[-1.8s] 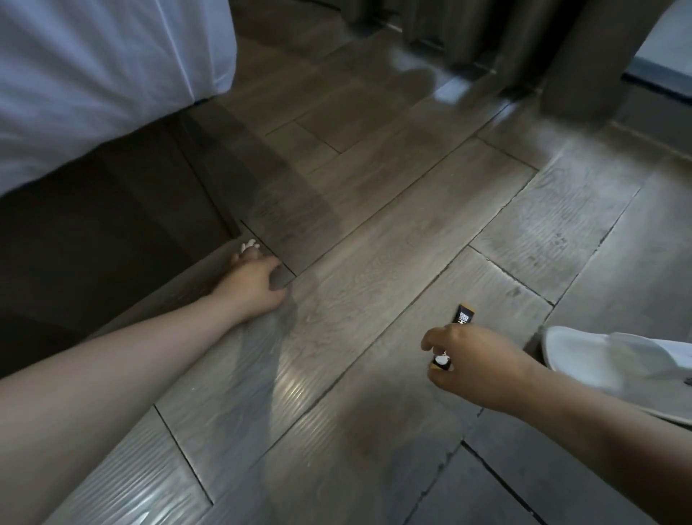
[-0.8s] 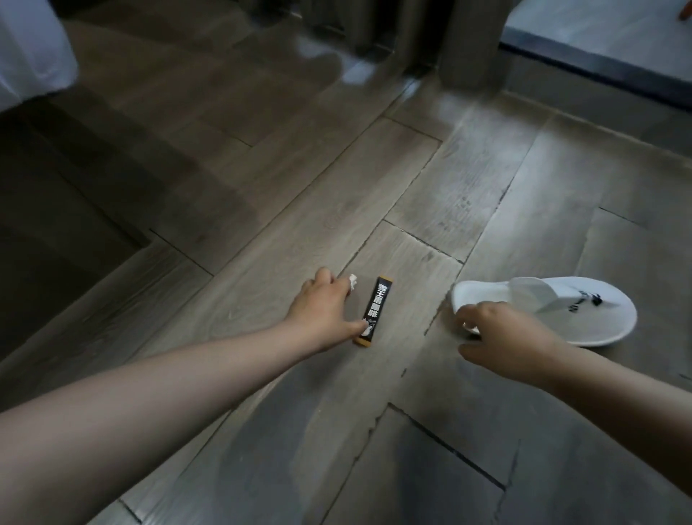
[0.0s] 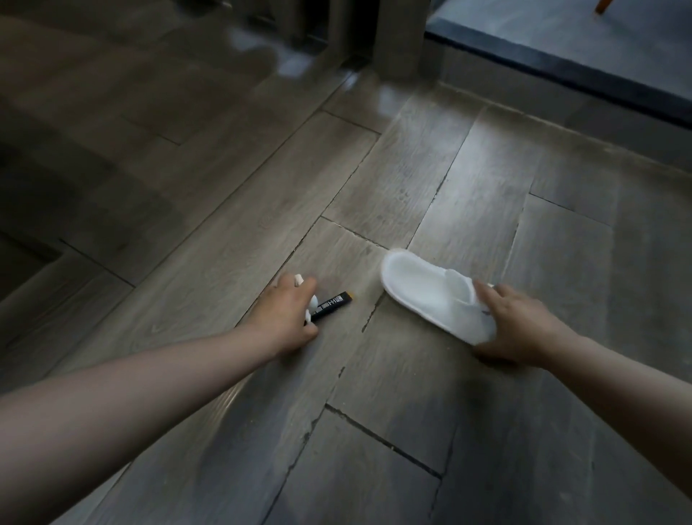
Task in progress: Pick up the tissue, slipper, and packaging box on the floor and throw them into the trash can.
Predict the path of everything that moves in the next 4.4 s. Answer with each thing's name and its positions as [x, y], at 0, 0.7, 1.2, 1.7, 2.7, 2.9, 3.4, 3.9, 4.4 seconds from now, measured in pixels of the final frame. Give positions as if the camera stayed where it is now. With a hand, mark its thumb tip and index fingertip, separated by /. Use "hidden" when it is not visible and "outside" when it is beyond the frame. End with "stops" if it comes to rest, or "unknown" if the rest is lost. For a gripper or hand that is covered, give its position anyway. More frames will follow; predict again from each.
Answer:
slim black and orange packaging box: [328, 306] [317, 296] [346, 280] hidden hidden hidden hidden hidden hidden
white disposable slipper: [446, 300] [425, 309] [525, 340] hidden hidden hidden hidden hidden hidden
left hand: [308, 319]/[308, 299] [309, 316]/[308, 303] [330, 328]/[320, 302] unknown
right hand: [468, 347]/[473, 270] [408, 356]/[455, 277] [582, 378]/[578, 297] unknown

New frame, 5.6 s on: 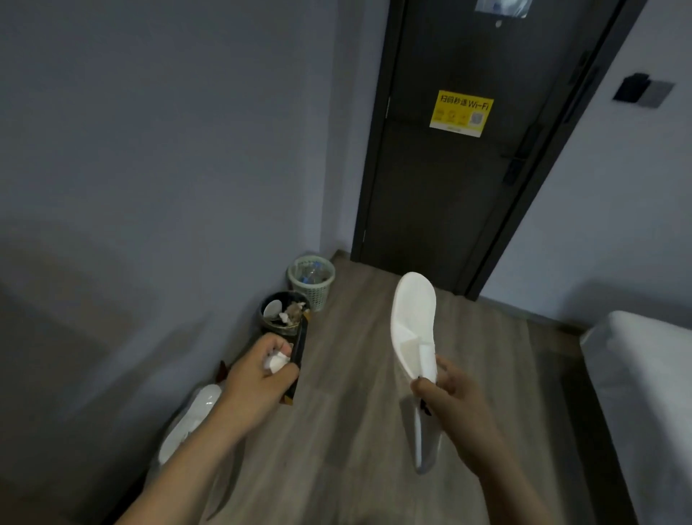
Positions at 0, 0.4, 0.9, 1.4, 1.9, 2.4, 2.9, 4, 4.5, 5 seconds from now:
crumpled white tissue: [277, 363] [296, 262] [280, 226] [271, 230] [277, 270] [285, 290] hidden hidden hidden hidden
slim black and orange packaging box: [296, 355] [309, 258] [290, 223] [276, 227] [280, 269] hidden hidden hidden hidden hidden
white disposable slipper: [416, 363] [384, 250] [343, 221] [315, 224] [317, 253] [320, 277] [299, 282] [297, 300] [290, 281] [285, 273]
left hand: [296, 366]/[295, 361] [308, 267]/[308, 260] [287, 230]/[286, 226] [278, 230]/[275, 227] [282, 269]/[273, 268] [289, 288]/[281, 289] [279, 298]/[276, 300] [274, 312]/[271, 313] [273, 300]/[271, 301] [269, 285]/[267, 286]
right hand: [412, 382]/[411, 364] [381, 256]/[383, 247] [341, 226]/[345, 221] [312, 224]/[318, 224] [313, 252]/[318, 253] [316, 276]/[320, 277] [294, 282]/[302, 287] [307, 313]/[301, 302] [297, 283]/[295, 280] [288, 275]/[287, 272]

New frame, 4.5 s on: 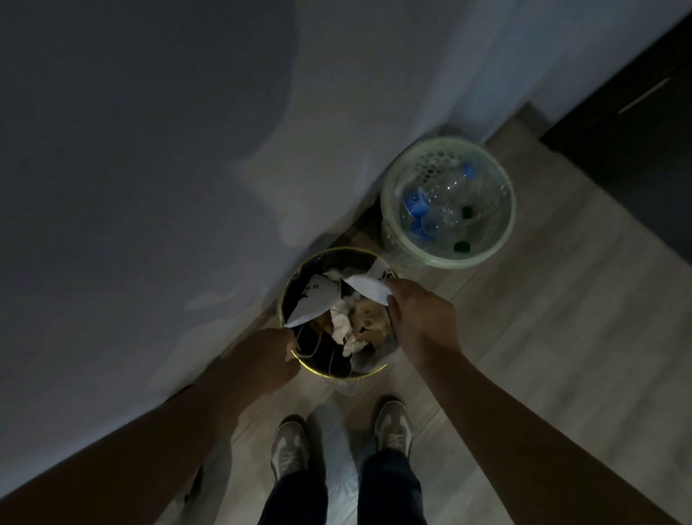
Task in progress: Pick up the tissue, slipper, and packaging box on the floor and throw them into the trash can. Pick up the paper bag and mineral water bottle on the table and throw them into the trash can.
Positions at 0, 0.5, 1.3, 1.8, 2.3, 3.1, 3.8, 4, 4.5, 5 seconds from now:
white disposable slipper: [371, 286] [358, 278] hidden hidden hidden hidden hidden hidden hidden hidden
left hand: [297, 353]/[295, 340] [285, 336]/[285, 317] unknown
right hand: [391, 302]/[388, 288] [366, 294]/[368, 269] unknown

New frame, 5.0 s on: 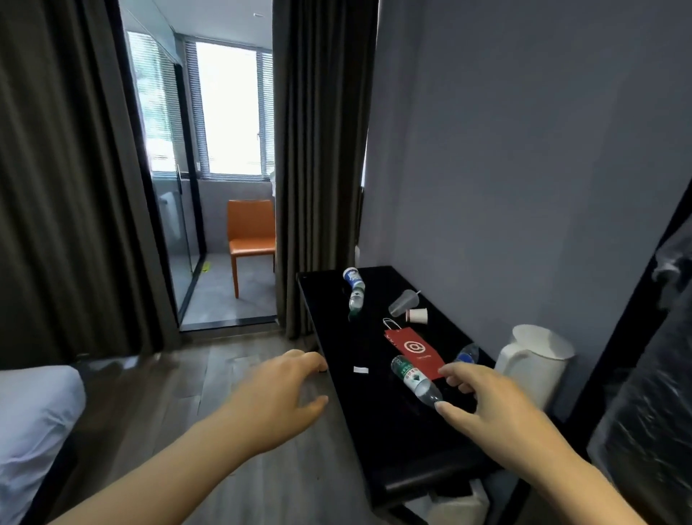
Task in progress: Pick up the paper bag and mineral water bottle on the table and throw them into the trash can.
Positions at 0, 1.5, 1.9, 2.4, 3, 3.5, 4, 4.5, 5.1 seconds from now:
small white paper scrap: [360, 369] [360, 369] [360, 369] [360, 369] [362, 369] [363, 368] [381, 359] hidden hidden
left hand: [333, 390]/[335, 359] [355, 318]/[362, 315] [365, 334]/[368, 334] [370, 359]/[372, 358] [367, 367]/[368, 365] [368, 366]/[372, 365] [383, 356]/[381, 358] [419, 349]/[428, 341] [401, 352]/[430, 344]
right hand: [433, 400]/[433, 367] [401, 344]/[411, 340] [408, 363]/[420, 360] [399, 382]/[422, 380] [402, 381]/[425, 380] [402, 382]/[425, 382] [402, 381]/[425, 381] [396, 390]/[421, 386] [400, 381]/[421, 385]

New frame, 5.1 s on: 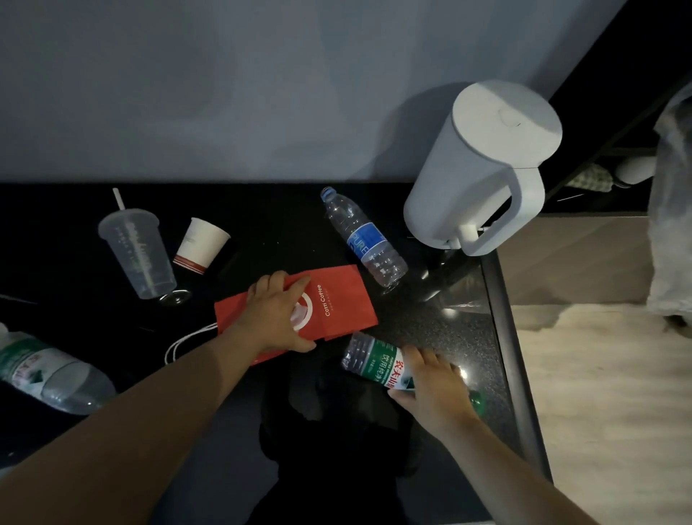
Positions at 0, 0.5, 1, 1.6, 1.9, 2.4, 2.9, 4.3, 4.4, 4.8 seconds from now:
red paper bag: [296, 312] [308, 315] [584, 416] outside outside outside outside outside outside outside
green-label water bottle: [409, 373] [486, 436] outside hidden hidden hidden outside outside outside outside
left hand: [314, 346]/[306, 272] [332, 366]/[341, 272] outside/[674, 361] outside outside outside outside outside outside outside
right hand: [389, 387]/[401, 347] [452, 432]/[481, 421] outside unknown

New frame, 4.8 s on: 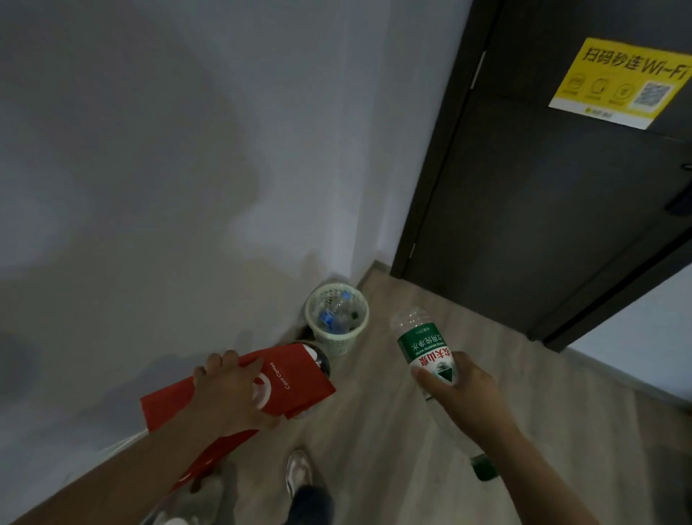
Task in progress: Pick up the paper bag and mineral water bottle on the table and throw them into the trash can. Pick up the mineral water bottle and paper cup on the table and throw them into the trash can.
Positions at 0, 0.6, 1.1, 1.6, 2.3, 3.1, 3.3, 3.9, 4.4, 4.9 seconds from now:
red paper bag: [238, 401] [251, 337] [266, 355] [279, 360] [285, 381] [288, 373] [288, 368] [290, 356] [287, 304] hidden
green-label water bottle: [441, 385] [375, 309] [362, 317] [356, 324] [355, 332] [353, 326] [350, 317] [331, 311] [337, 315] [337, 315]
left hand: [284, 420]/[262, 356] [286, 341]/[264, 312] [297, 349]/[272, 331] [305, 352]/[282, 342] [306, 364]/[285, 370] [300, 351]/[283, 357] [302, 346]/[288, 350] [303, 335]/[290, 335] [306, 269]/[291, 268] [315, 157]/[308, 141]
right hand: [413, 368]/[431, 368] [358, 303]/[370, 299] [348, 313]/[358, 311] [345, 324]/[352, 318] [345, 332]/[351, 326] [343, 327]/[355, 321] [341, 319]/[352, 312] [333, 312]/[340, 310] [343, 270]/[346, 262] [361, 167]/[361, 148]

